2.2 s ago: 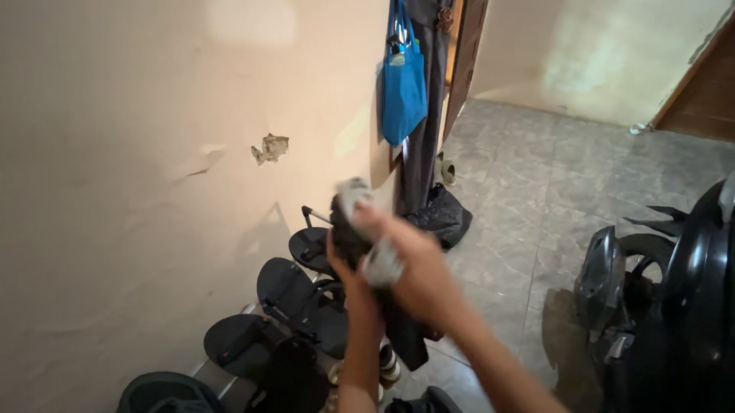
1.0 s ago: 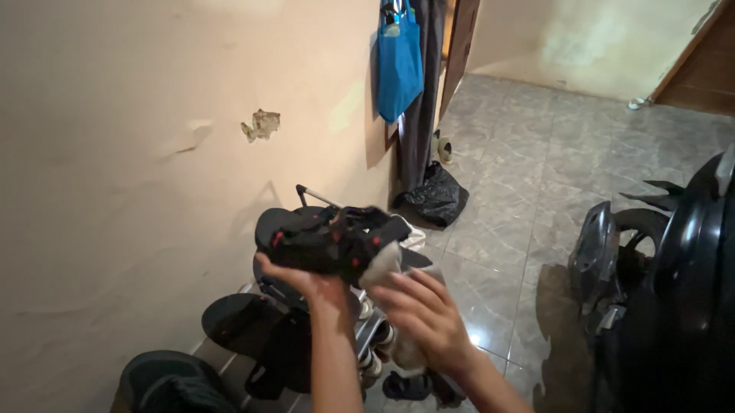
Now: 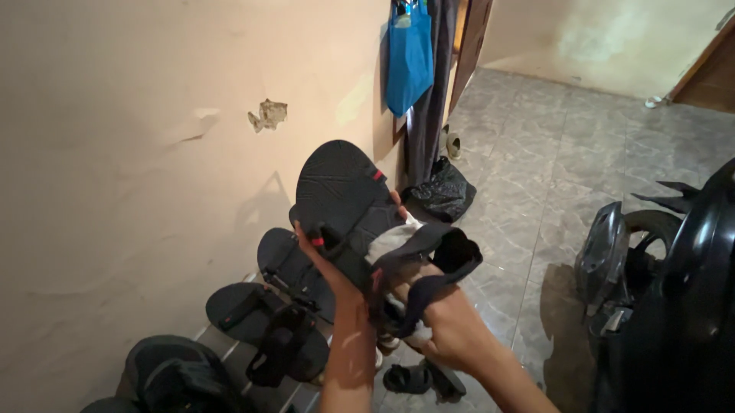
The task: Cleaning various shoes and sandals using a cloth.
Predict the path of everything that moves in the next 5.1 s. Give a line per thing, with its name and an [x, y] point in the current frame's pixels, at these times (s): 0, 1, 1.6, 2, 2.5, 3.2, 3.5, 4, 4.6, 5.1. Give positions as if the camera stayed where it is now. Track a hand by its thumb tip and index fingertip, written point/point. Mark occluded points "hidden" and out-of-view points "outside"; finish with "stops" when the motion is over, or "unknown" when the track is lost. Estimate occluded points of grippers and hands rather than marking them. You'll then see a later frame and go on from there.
black strap sandal with red tabs: [365, 233] [341, 247] [326, 257] [371, 246] [395, 244] [398, 257] [401, 258] [404, 259] [410, 267] [403, 258]
light grey cloth: [394, 250] [407, 281] [402, 314] [431, 321] [465, 330] [410, 236] [402, 225] [401, 201] [436, 149] [417, 163]
left hand: [344, 238]/[305, 218] [268, 244]/[334, 199] [282, 253]/[320, 219] [306, 238]/[341, 212] [366, 232]/[387, 226] [369, 229]/[359, 222] [371, 226]/[359, 218] [375, 226]/[373, 219] [386, 231]/[379, 225] [378, 239]/[371, 230]
right hand: [402, 334]/[386, 285] [411, 309]/[395, 287] [412, 333]/[403, 303] [464, 264]/[439, 268] [493, 266]/[466, 260] [421, 243]/[411, 230] [415, 243]/[418, 229] [390, 230]/[388, 211] [433, 155]/[434, 150] [423, 153]/[416, 162]

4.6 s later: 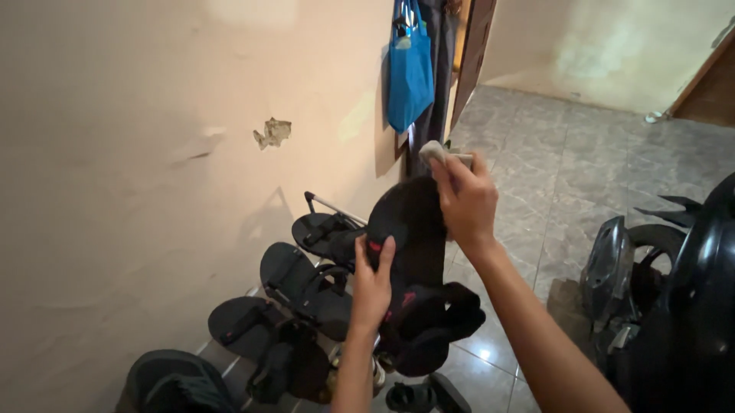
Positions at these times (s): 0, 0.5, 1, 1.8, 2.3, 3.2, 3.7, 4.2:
black strap sandal with red tabs: [413, 275] [407, 266] [392, 271] [394, 271] [374, 263] [346, 248] [318, 241] [356, 226]
light grey cloth: [439, 157] [420, 171] [420, 239] [413, 227] [405, 237] [426, 285] [404, 265] [414, 290]
left hand: [390, 239]/[383, 232] [381, 247]/[375, 237] [337, 243]/[349, 245] [341, 239]/[385, 228] [328, 234]/[371, 229] [289, 235]/[326, 214] [260, 243]/[279, 228] [352, 241]/[315, 229]
right hand: [436, 163]/[437, 158] [427, 161]/[420, 170] [434, 265]/[423, 261] [414, 246]/[407, 219] [417, 268]/[405, 252] [422, 282]/[414, 280] [408, 281]/[407, 271] [397, 235]/[393, 247]

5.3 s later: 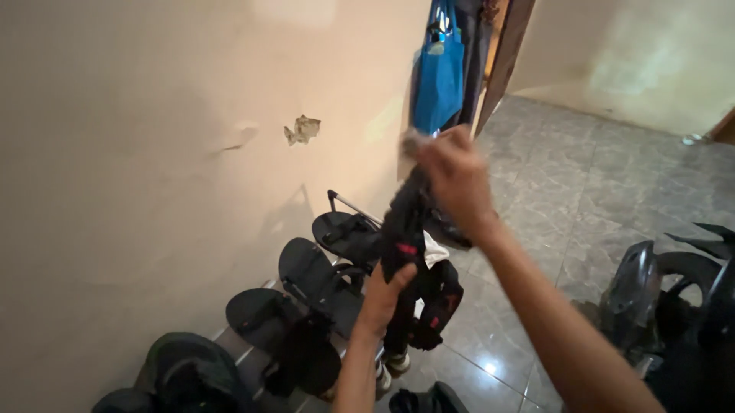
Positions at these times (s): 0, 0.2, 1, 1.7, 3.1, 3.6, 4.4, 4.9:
black strap sandal with red tabs: [411, 258] [394, 268] [235, 300] [240, 318] [243, 319] [248, 319] [246, 315] [242, 314]
light grey cloth: [415, 146] [381, 176] [319, 271] [291, 277] [295, 278] [296, 276] [312, 264] [304, 261]
left hand: [408, 267]/[409, 259] [399, 261]/[397, 245] [224, 309]/[233, 285] [234, 307]/[226, 310] [259, 294]/[223, 300] [283, 306]/[249, 299] [283, 302]/[246, 285] [282, 308]/[242, 276]
right hand: [418, 167]/[398, 155] [400, 169]/[403, 170] [309, 299]/[299, 279] [290, 294]/[285, 272] [291, 297]/[291, 272] [292, 292]/[298, 266] [302, 275]/[310, 261] [295, 271]/[303, 261]

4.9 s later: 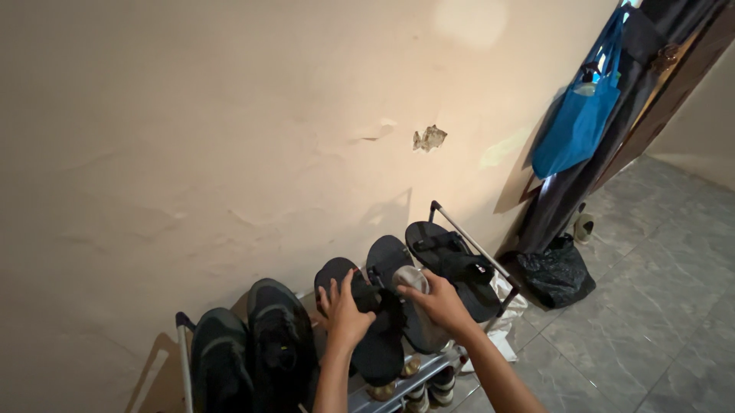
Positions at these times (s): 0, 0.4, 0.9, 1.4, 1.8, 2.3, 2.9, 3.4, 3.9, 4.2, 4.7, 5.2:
black strap sandal with red tabs: [365, 321] [481, 287] stops
light grey cloth: [412, 285] [409, 276] [320, 306] outside outside outside outside outside outside hidden hidden hidden
black leather loafer: hidden hidden hidden outside outside outside outside outside outside outside [565, 226] [714, 193]
black leather loafer: hidden hidden hidden outside outside outside outside outside [360, 340] [591, 278] [589, 221] [558, 218]
left hand: [373, 317]/[349, 272] [363, 305]/[340, 265] [282, 328]/[257, 306] outside outside outside outside outside outside outside/[419, 370] [504, 289]/[496, 260] [513, 227]/[493, 224]
right hand: [402, 290]/[409, 284] [400, 282]/[402, 270] [314, 310]/[309, 298] outside outside outside outside outside outside [611, 412]/[615, 384] [617, 316]/[620, 296] [600, 313]/[598, 285]

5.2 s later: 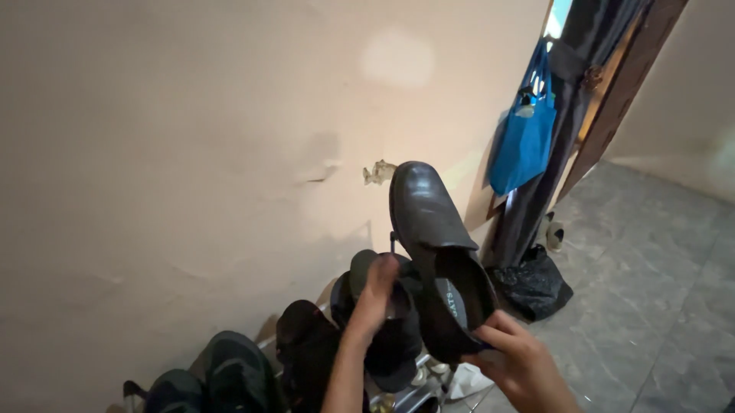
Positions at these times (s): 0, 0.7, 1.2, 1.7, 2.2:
light grey cloth: hidden [547, 250] [529, 275] [512, 299] [489, 319]
black leather loafer: [441, 259] [431, 276] [450, 337] [458, 354] [433, 331]
left hand: [402, 272]/[394, 266] [388, 235]/[430, 245] [424, 291]/[449, 295] [436, 293]/[471, 299] [378, 288]/[433, 287]
right hand: [469, 357]/[466, 328] [555, 202]/[554, 202] [478, 225]/[464, 215] [480, 228]/[459, 227] [502, 309]/[474, 285]

